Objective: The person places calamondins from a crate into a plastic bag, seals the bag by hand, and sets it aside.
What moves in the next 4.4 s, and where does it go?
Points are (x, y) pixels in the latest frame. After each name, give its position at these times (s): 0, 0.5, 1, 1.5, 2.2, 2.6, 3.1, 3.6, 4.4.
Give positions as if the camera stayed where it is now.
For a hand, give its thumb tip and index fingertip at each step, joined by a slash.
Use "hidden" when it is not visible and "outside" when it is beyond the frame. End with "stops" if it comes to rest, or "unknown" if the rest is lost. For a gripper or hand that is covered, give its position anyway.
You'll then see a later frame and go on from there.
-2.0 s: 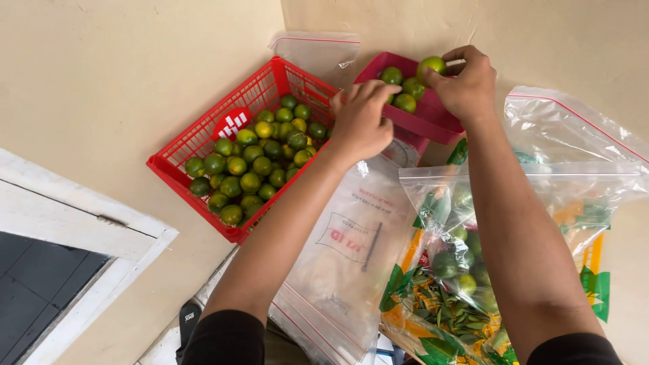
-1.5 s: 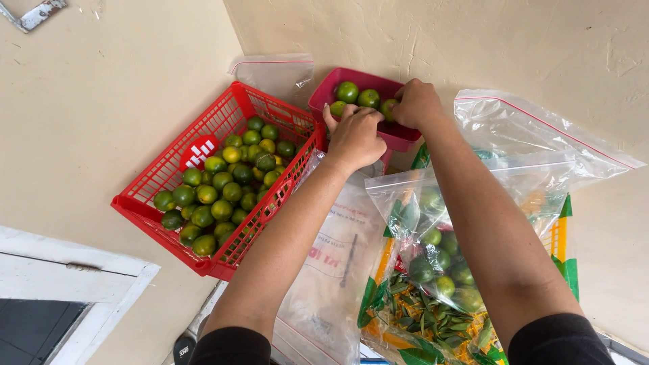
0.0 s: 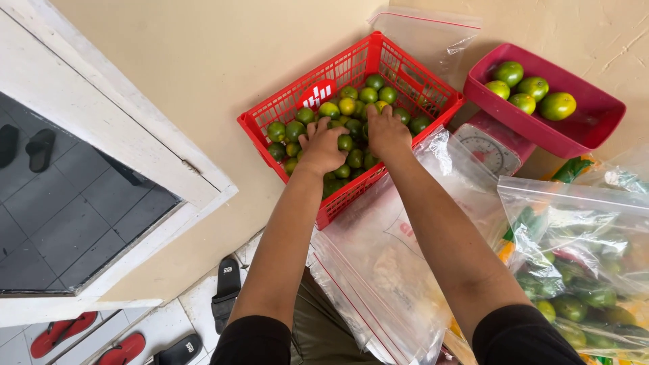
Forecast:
light green calamondin: hidden (328, 113) (331, 118) (330, 121) (337, 115) (337, 113) (335, 126) hidden hidden
left hand: (345, 154)/(346, 134) (333, 113)/(328, 107) (331, 101)/(334, 111) (320, 104)/(337, 114) (335, 107)/(343, 104) (333, 105)/(342, 100) (337, 118)/(345, 113) (349, 113)/(349, 113) (346, 113)/(349, 115)
right hand: (375, 136)/(374, 123) (350, 111)/(352, 107) (365, 102)/(358, 115) (347, 135)/(358, 104) (353, 125)/(361, 100) (348, 129)/(357, 101) (350, 122)/(358, 104) (348, 134)/(357, 110) (351, 121)/(354, 111)

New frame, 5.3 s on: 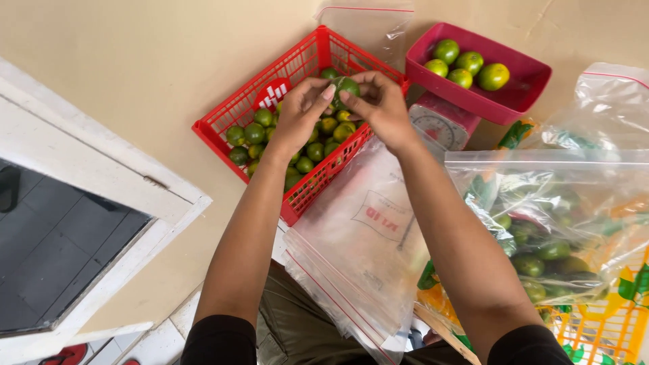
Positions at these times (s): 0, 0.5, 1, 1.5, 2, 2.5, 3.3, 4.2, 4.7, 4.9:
dark green calamondin: (346, 91) (514, 76) (497, 87) (484, 99) (468, 114) stops
clear zip bag with red seal: (368, 231) (368, 231) (368, 231) (368, 231) (373, 219) (365, 216) (354, 193) (345, 189) (362, 190) (381, 193)
left hand: (334, 88)/(335, 86) (442, 109)/(476, 78) (439, 118)/(466, 92) (428, 123)/(458, 96) (375, 152)/(385, 126) (347, 207)/(356, 189) (325, 224)/(324, 219) (335, 200)/(348, 197) (312, 205)/(318, 202) (326, 210)/(334, 212)
right hand: (338, 95)/(347, 79) (484, 75)/(500, 74) (477, 86)/(480, 85) (473, 65)/(478, 67) (391, 127)/(390, 121) (357, 234)/(366, 193) (387, 160)/(375, 172) (320, 204)/(338, 184) (407, 155)/(402, 158) (423, 151)/(416, 157)

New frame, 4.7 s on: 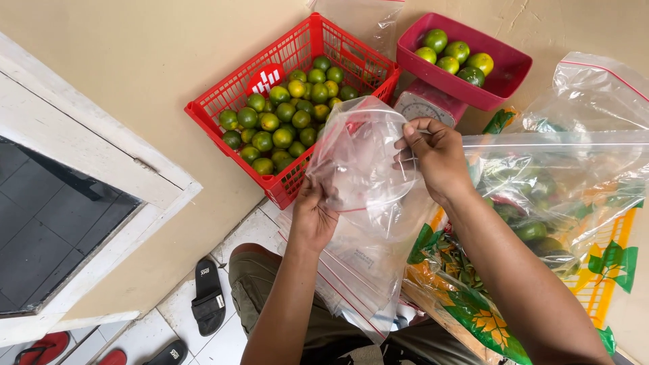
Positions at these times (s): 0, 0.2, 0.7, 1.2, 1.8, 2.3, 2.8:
clear zip bag with red seal: (362, 167) (379, 169) (381, 166) (387, 164) (377, 198) (368, 195) (362, 197)
left hand: (315, 177)/(320, 175) (327, 184)/(335, 186) (363, 153)/(377, 154) (324, 176)/(320, 174) (314, 204)/(308, 203) (303, 206)/(312, 182) (294, 202)/(299, 181)
right hand: (409, 126)/(404, 130) (425, 121)/(418, 127) (399, 121)/(435, 70) (451, 111)/(442, 120) (443, 172)/(438, 167) (427, 184)/(435, 168) (426, 189)/(425, 179)

